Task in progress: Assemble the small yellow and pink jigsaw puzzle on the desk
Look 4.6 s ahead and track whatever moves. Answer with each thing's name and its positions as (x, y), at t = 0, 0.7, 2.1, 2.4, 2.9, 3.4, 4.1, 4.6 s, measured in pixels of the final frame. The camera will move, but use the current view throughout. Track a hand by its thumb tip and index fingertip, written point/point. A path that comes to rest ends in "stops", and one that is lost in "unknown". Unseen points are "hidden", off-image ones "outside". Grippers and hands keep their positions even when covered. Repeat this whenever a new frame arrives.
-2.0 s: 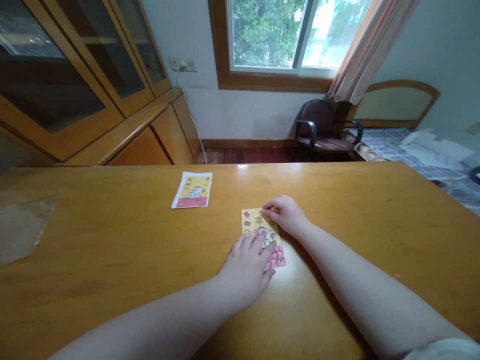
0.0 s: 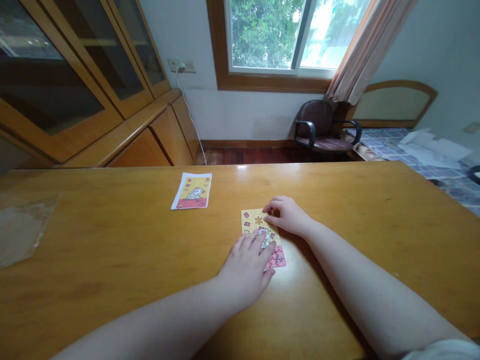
right hand: (266, 218)/(264, 215) (268, 214)/(273, 222) (275, 217)/(277, 213) (268, 216)/(266, 216) (267, 222)/(266, 224) (257, 223)/(256, 224) (261, 222)/(260, 227) (260, 222)/(258, 228)

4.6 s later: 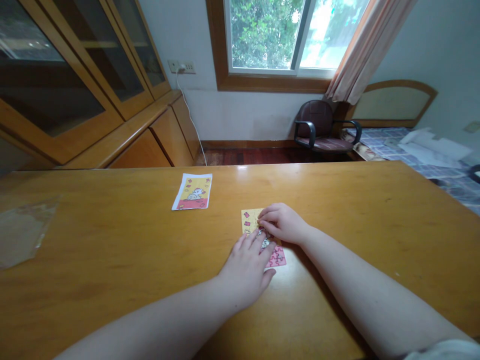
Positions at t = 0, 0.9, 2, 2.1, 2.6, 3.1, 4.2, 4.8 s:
left hand: (276, 270)/(275, 242) (276, 268)/(277, 242) (265, 249)/(258, 223) (266, 250)/(258, 224) (268, 252)/(266, 230) stops
right hand: (261, 223)/(258, 228) (261, 222)/(257, 220) (263, 223)/(257, 220) (263, 223)/(257, 220) (264, 222)/(261, 222) (270, 215)/(262, 213) (266, 219)/(262, 221) (263, 224)/(258, 226)

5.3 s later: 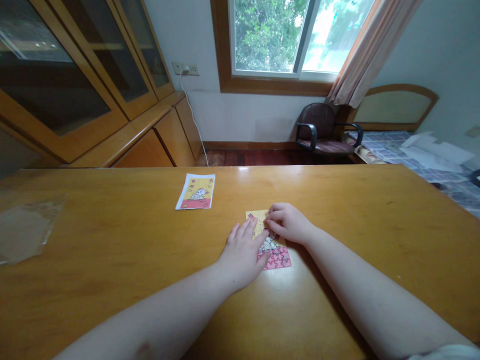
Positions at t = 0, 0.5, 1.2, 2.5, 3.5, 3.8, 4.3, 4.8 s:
left hand: (270, 253)/(268, 231) (269, 253)/(268, 231) (268, 249)/(259, 223) (234, 239)/(218, 212) unknown
right hand: (267, 222)/(269, 229) (264, 224)/(265, 229) (268, 217)/(263, 208) (274, 245)/(286, 205) (273, 247)/(279, 211) (273, 247)/(280, 211) (277, 228)/(279, 210) (269, 203)/(273, 194)

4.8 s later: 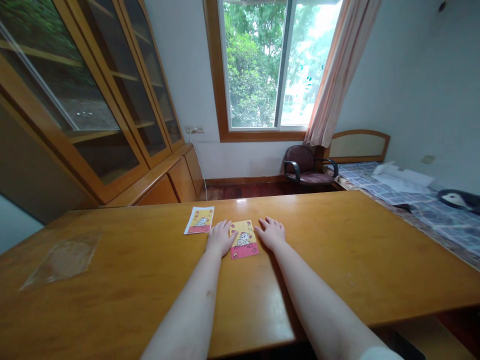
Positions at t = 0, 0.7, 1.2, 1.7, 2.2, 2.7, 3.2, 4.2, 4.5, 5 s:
yellow and pink jigsaw puzzle: (243, 239) (243, 239) (240, 241) (242, 236) (244, 238) (242, 236) (243, 228) stops
left hand: (236, 232)/(231, 222) (232, 234)/(233, 221) (234, 233)/(235, 227) (234, 227)/(235, 227) (237, 228)/(239, 225) (238, 227)/(240, 226) (236, 223)/(239, 222) (244, 241)/(242, 233) (235, 231)/(239, 229) (236, 227)/(240, 223)
right hand: (256, 227)/(260, 220) (248, 228)/(248, 225) (246, 224)/(246, 225) (243, 229)/(243, 224) (244, 227)/(244, 227) (245, 225)/(244, 227) (250, 223)/(245, 221) (242, 236)/(244, 234) (243, 232)/(243, 232) (251, 228)/(240, 223)

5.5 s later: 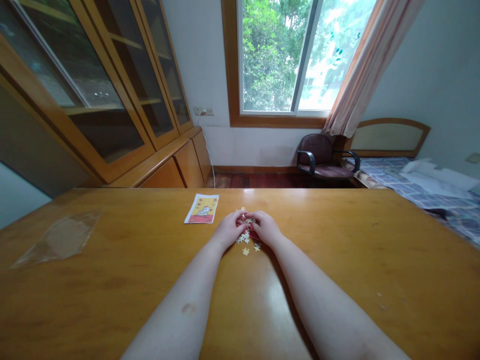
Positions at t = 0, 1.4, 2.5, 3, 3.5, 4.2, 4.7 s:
yellow and pink jigsaw puzzle: (248, 230) (250, 230) (253, 232) (257, 232) (258, 233) (254, 233) (253, 233)
left hand: (245, 225)/(248, 214) (245, 225)/(242, 210) (243, 224)/(244, 219) (256, 237)/(260, 226) (252, 230)/(258, 226) (244, 228)/(250, 231) (244, 223)/(247, 223)
right hand: (253, 224)/(244, 218) (254, 214)/(253, 208) unknown

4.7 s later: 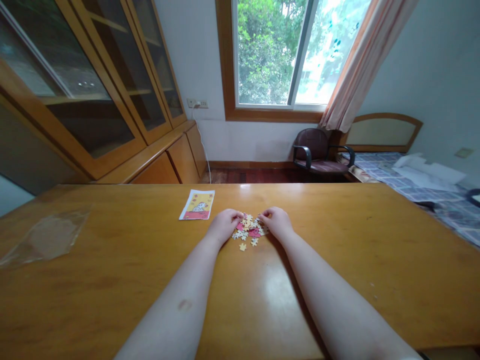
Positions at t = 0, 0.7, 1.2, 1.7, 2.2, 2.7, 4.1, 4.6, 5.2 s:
left hand: (240, 218)/(244, 219) (244, 220)/(246, 222) (246, 227)/(248, 218) (236, 217)/(240, 216) (240, 218)/(242, 219) (248, 229)/(252, 223) (248, 232)/(248, 231) (248, 230)/(250, 229) (230, 215)/(235, 214)
right hand: (260, 214)/(262, 219) (250, 227)/(251, 226) (251, 228)/(251, 223) (255, 220)/(256, 220) (251, 233)/(253, 228) (254, 231)/(254, 231) (251, 234)/(252, 230) (253, 231)/(257, 228) (253, 231)/(253, 231)

